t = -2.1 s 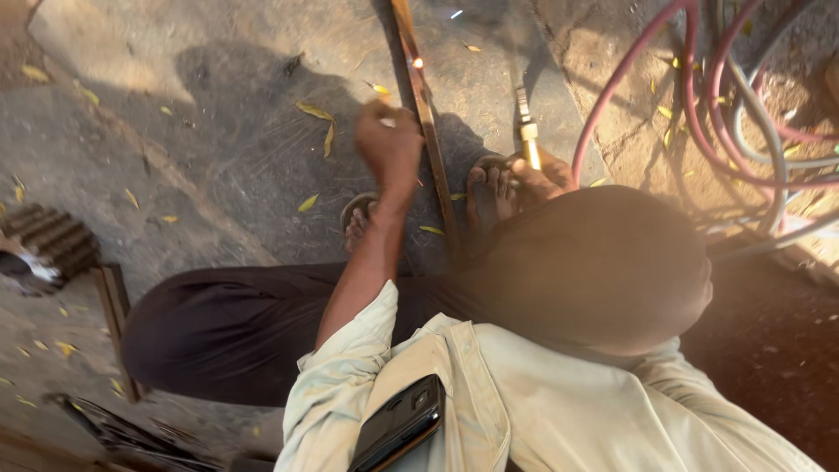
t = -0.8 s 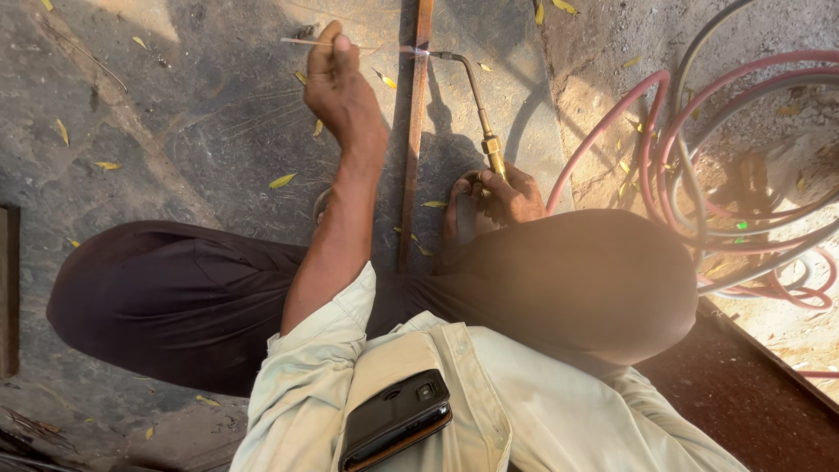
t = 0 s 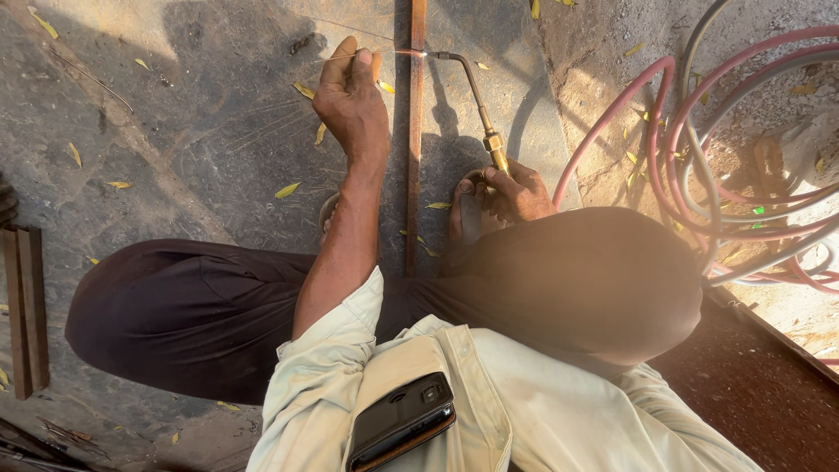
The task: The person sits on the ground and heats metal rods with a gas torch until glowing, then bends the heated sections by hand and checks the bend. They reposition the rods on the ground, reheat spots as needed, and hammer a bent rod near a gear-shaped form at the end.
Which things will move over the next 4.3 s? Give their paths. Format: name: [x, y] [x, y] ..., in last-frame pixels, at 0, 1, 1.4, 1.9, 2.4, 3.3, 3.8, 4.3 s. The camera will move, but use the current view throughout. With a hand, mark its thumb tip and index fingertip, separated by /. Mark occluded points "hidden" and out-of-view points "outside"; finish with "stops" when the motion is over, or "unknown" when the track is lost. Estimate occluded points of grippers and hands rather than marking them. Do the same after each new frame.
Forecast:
brass gas torch: [493, 142] [484, 157] [485, 157] [491, 153] [496, 146] [504, 135] [504, 132] [504, 128]
thin filler wire: [357, 49] [355, 64] [358, 66] [359, 61] [371, 49] [372, 30] [372, 24] [372, 17]
left hand: [363, 58]/[354, 42] [356, 79]/[348, 64] [360, 80]/[352, 65] [369, 74]/[362, 61] [375, 67]/[367, 54] [381, 57]/[374, 43] [383, 52]/[376, 39] [383, 49]/[375, 35]
right hand: [490, 170]/[482, 174] [479, 184]/[476, 189] [481, 183]/[477, 187] [487, 181]/[483, 188] [492, 172]/[488, 181] [499, 161]/[494, 167] stops

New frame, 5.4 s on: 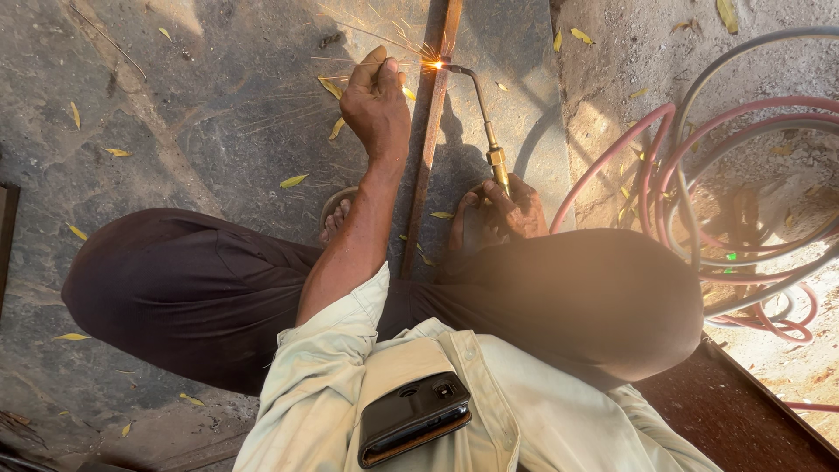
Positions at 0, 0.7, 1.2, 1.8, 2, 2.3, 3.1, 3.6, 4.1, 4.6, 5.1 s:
brass gas torch: [496, 156] [511, 150] [532, 136] [524, 126] [540, 166] stops
thin filler wire: [383, 38] [294, 69] [60, 57] [60, 57] [60, 57] [60, 57] [60, 57] [60, 57] hidden hidden hidden
long rusty square tube: [442, 66] [442, 66] [434, 56] outside outside outside outside outside outside outside outside
left hand: [389, 64]/[384, 52] [282, 79]/[288, 74] [428, 173]/[417, 170] outside outside outside outside outside outside outside outside
right hand: [489, 181]/[486, 191] [489, 181]/[497, 165] [513, 170]/[516, 164] [533, 163]/[536, 131] [599, 152]/[554, 132] [765, 52]/[651, 57] [561, 77]/[553, 79] [587, 31]/[536, 84] outside outside [524, 56]/[514, 51]

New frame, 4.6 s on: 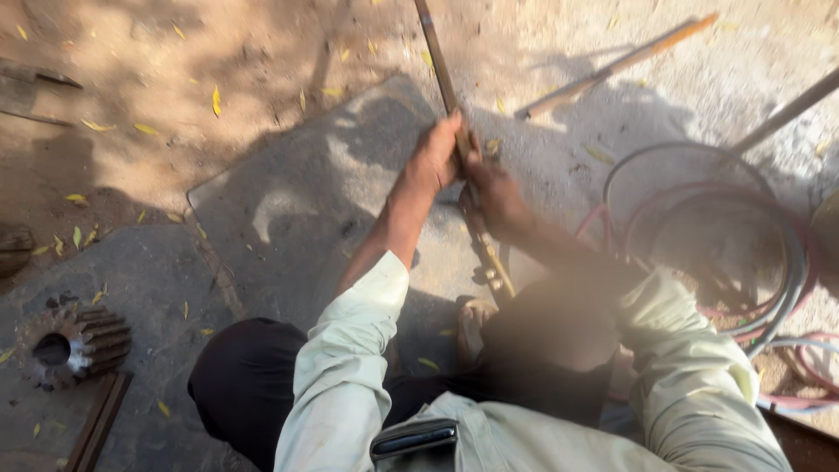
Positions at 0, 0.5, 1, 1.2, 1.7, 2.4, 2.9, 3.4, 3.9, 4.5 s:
long rusty square tube: [425, 20] [425, 65] [422, 26] [429, 43] [452, 81] [423, 52] [440, 97] [437, 116] [451, 114] [410, 56]
left hand: [456, 114]/[470, 131] [452, 151]/[463, 160] [458, 119]/[476, 126] [443, 95]/[478, 103] [436, 77]/[473, 95] [474, 187]/[473, 182] [431, 90]/[449, 120] [416, 99]/[437, 103] [444, 106]/[464, 126] [466, 172]/[466, 171]
right hand: [471, 154]/[463, 174] [465, 210]/[462, 210] [489, 206]/[479, 178] [489, 160]/[472, 141] [485, 146]/[470, 121] [469, 217]/[464, 233] [490, 172]/[446, 142] [459, 168]/[434, 107] [483, 134]/[456, 141] [470, 192]/[458, 220]

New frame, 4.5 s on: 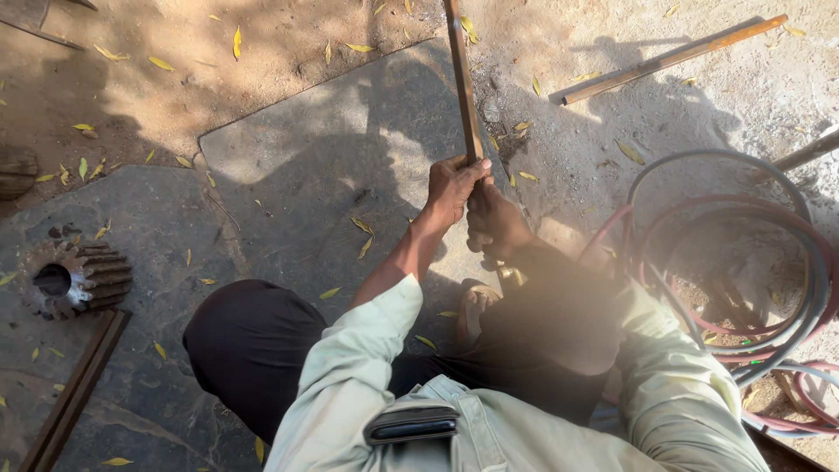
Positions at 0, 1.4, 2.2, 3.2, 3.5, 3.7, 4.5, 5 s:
long rusty square tube: [452, 20] [465, 90] [466, 14] [449, 96] [429, 91] [469, 86] [447, 84] [413, 47]
left hand: [493, 156]/[493, 155] [432, 50]/[464, 60] [483, 127]/[484, 137] unknown
right hand: [494, 178]/[478, 205] [482, 167]/[476, 96] [480, 171]/[474, 173] [471, 99]/[457, 83] [457, 106]/[461, 79] [457, 106]/[461, 78] [485, 107]/[459, 69] [454, 59]/[447, 61]

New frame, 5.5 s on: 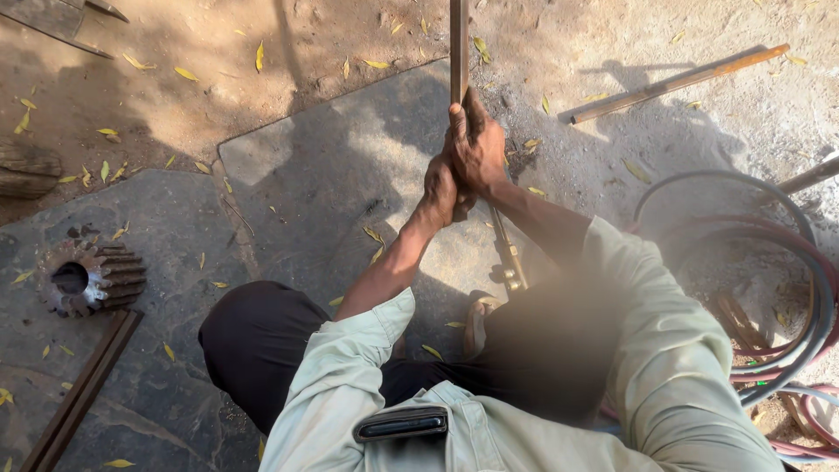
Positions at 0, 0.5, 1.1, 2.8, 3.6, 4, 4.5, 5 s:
long rusty square tube: [459, 20] [464, 37] [521, 93] [480, 40] [206, 187] [184, 166] stops
short grey-brown square tube: [73, 391] [73, 391] [73, 391] [73, 391] hidden hidden [133, 365] [80, 214]
short rusty square tube: [90, 391] [90, 391] [90, 391] [90, 391] [90, 391] [126, 377] [163, 364] [149, 190]
left hand: [442, 153]/[476, 149] [467, 114]/[483, 110] [495, 92]/[506, 80] [467, 45]/[476, 78] [224, 261]/[215, 261] unknown
right hand: [454, 114]/[462, 106] [491, 56]/[463, 82] [499, 56]/[480, 64] [437, 69]/[433, 64] [509, 199]/[493, 163] [545, 191]/[526, 152] [515, 253]/[511, 231] [454, 227]/[446, 198]

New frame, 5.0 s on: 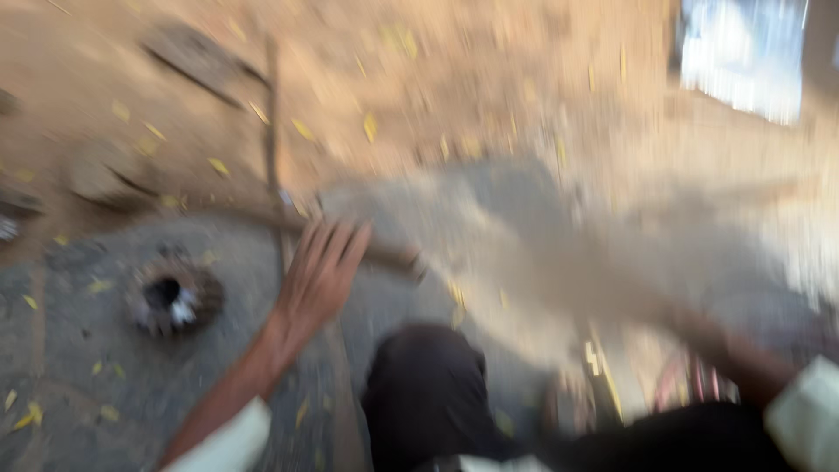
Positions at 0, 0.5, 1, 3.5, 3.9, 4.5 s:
short grey-brown square tube: [295, 229] [546, 253] [528, 243] hidden hidden [501, 268]
short rusty square tube: [299, 222] [538, 258] [514, 257] [480, 385] [483, 385] [475, 381]
left hand: [345, 266]/[363, 235] [533, 293]/[540, 294] [511, 288]/[523, 284] unknown
right hand: [560, 294]/[546, 268] [543, 326]/[539, 312] [528, 328]/[533, 325] [493, 379]/[507, 365] [496, 383]/[509, 367] [487, 376]/[500, 363]

